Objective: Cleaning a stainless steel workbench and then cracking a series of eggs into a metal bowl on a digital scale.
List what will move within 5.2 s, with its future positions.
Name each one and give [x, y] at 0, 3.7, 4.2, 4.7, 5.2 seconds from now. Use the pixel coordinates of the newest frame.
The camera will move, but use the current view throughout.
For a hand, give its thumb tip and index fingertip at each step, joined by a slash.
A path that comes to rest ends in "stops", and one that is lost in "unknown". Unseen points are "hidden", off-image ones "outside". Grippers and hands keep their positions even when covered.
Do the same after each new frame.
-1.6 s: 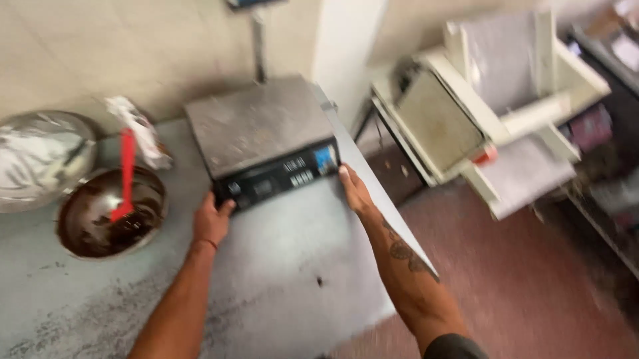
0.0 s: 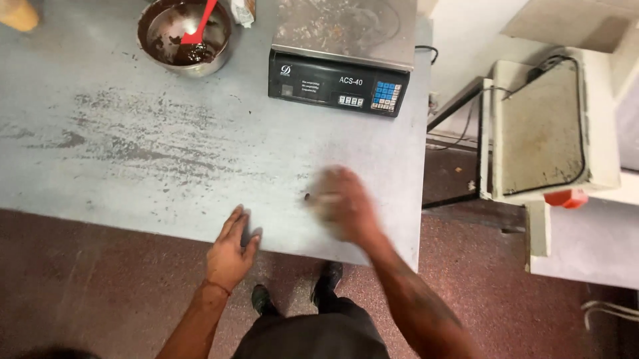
metal bowl with chocolate: [185, 34] [185, 34] [182, 33] [155, 68] outside
frayed brown cleaning rag: [327, 202] [231, 180] [234, 138] [273, 181] [213, 74]
left hand: [259, 240]/[249, 218] [94, 288]/[87, 287] [169, 71]/[179, 80] [137, 101]/[134, 107] outside
right hand: [343, 197]/[342, 184] [257, 184]/[239, 182] [253, 191]/[255, 167] [283, 198]/[283, 193] [221, 105]/[220, 83]

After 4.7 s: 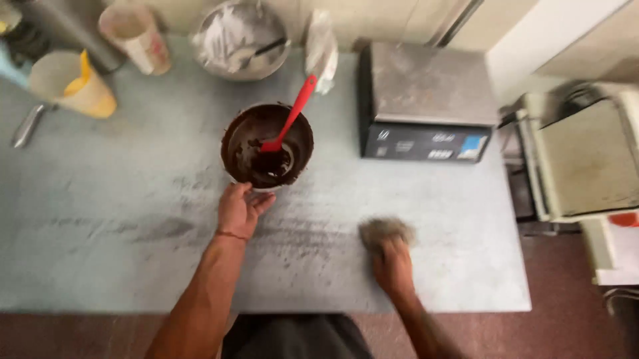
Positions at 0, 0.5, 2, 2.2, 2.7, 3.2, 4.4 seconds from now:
black digital scale: [429, 102] [429, 102] [429, 102] [429, 102] [436, 110] stops
metal bowl with chocolate: [267, 146] [132, 188] [455, 61] stops
frayed brown cleaning rag: [386, 237] [320, 143] [492, 227] [488, 235] stops
left hand: [247, 179]/[243, 185] [139, 254]/[135, 249] [426, 63]/[411, 76] [367, 100]/[351, 103] [375, 155]/[357, 134] [383, 219]/[379, 189] [387, 185]/[384, 184]
right hand: [380, 247]/[380, 242] [304, 164]/[303, 143] [471, 241]/[472, 228] [502, 178]/[503, 168] [505, 142]/[490, 142] [479, 153]/[482, 141] [549, 72]/[541, 73]

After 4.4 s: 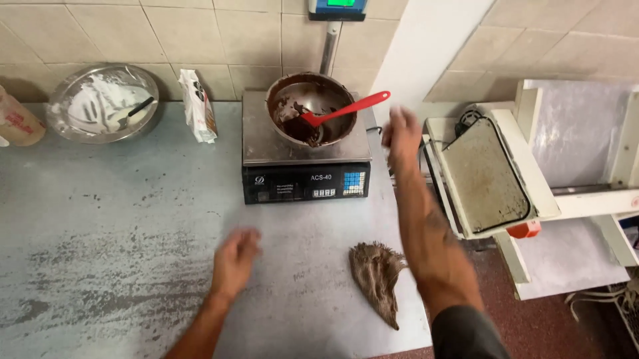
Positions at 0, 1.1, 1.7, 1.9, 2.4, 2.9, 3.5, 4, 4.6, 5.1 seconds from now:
metal bowl with chocolate: [312, 110] [300, 113] stops
red silicone spatula: [341, 111] [318, 115] [370, 108] [377, 88] [368, 128] [355, 124] [384, 114] [344, 176] [374, 135] [370, 146]
left hand: [255, 236]/[259, 234] [268, 121]/[273, 132] [262, 114]/[267, 124] stops
right hand: [393, 110]/[393, 111] [336, 109]/[329, 109] [398, 87]/[380, 96] [408, 68]/[385, 78] [392, 129]/[386, 129] [392, 125]/[381, 124] [412, 132]/[403, 119] [370, 202]/[362, 186] [408, 139]/[398, 141] [398, 142]/[394, 152]

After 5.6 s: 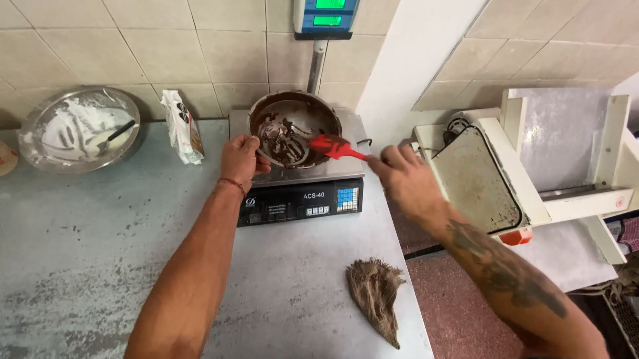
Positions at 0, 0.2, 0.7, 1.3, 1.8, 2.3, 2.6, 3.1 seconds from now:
red silicone spatula: [350, 153] [393, 172] [350, 182] [349, 144] [384, 195] [272, 257] [221, 279] [171, 306]
left hand: [257, 136]/[262, 144] [257, 135]/[261, 143] [256, 137]/[261, 145] [256, 135]/[260, 145] [246, 135]/[257, 154] [280, 306]/[276, 291] [237, 315]/[237, 324] [197, 334]/[199, 353]
right hand: [384, 172]/[371, 164] [430, 182]/[411, 176] [362, 219]/[360, 202] [384, 171]/[370, 158] [406, 235]/[402, 221] [277, 305]/[274, 288] [314, 248]/[319, 226] [356, 226]/[359, 196]

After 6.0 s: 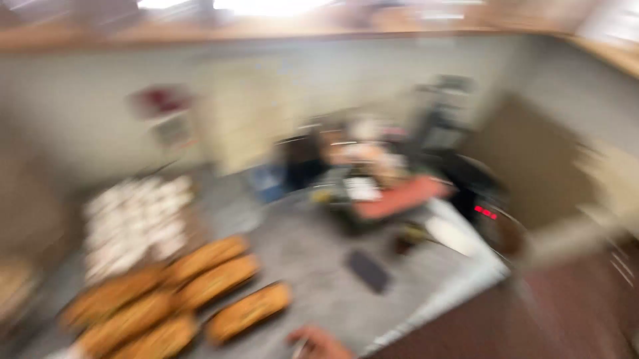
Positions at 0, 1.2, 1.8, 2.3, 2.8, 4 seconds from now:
cardboard tray of eggs: [140, 224] [146, 232] outside outside hidden hidden
left hand: [140, 324]/[146, 313] [83, 257]/[90, 250] outside unknown
right hand: [297, 357]/[290, 339] [208, 214]/[209, 216] [265, 345]/[254, 346] unknown

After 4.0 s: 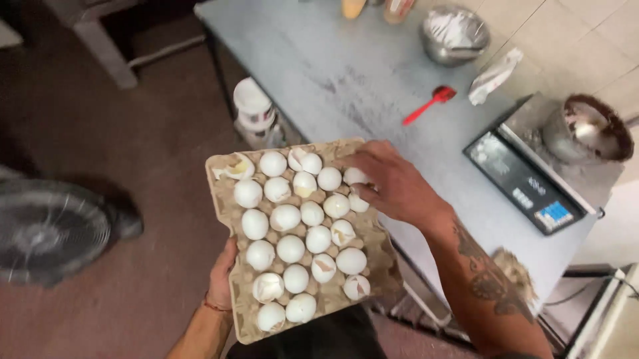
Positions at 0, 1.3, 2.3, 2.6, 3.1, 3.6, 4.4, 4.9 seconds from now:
cardboard tray of eggs: [300, 237] [356, 101] [395, 153] [398, 162] [405, 205] [416, 215] stops
white egg: [291, 249] [291, 249] [396, 83] [404, 126] [429, 174] [591, 213] outside [628, 171]
left hand: [233, 239]/[264, 221] [341, 28]/[360, 53] [374, 86]/[392, 106] [389, 95]/[411, 122] [410, 157]/[420, 180] [454, 129]/[440, 142] [549, 121]/[539, 116] [548, 119]/[542, 115]
right hand: [358, 185]/[340, 163] [391, 14]/[402, 10] [388, 87]/[396, 80] [391, 127]/[407, 120] [423, 176]/[430, 176] [587, 210]/[590, 206] outside [620, 161]/[636, 161]

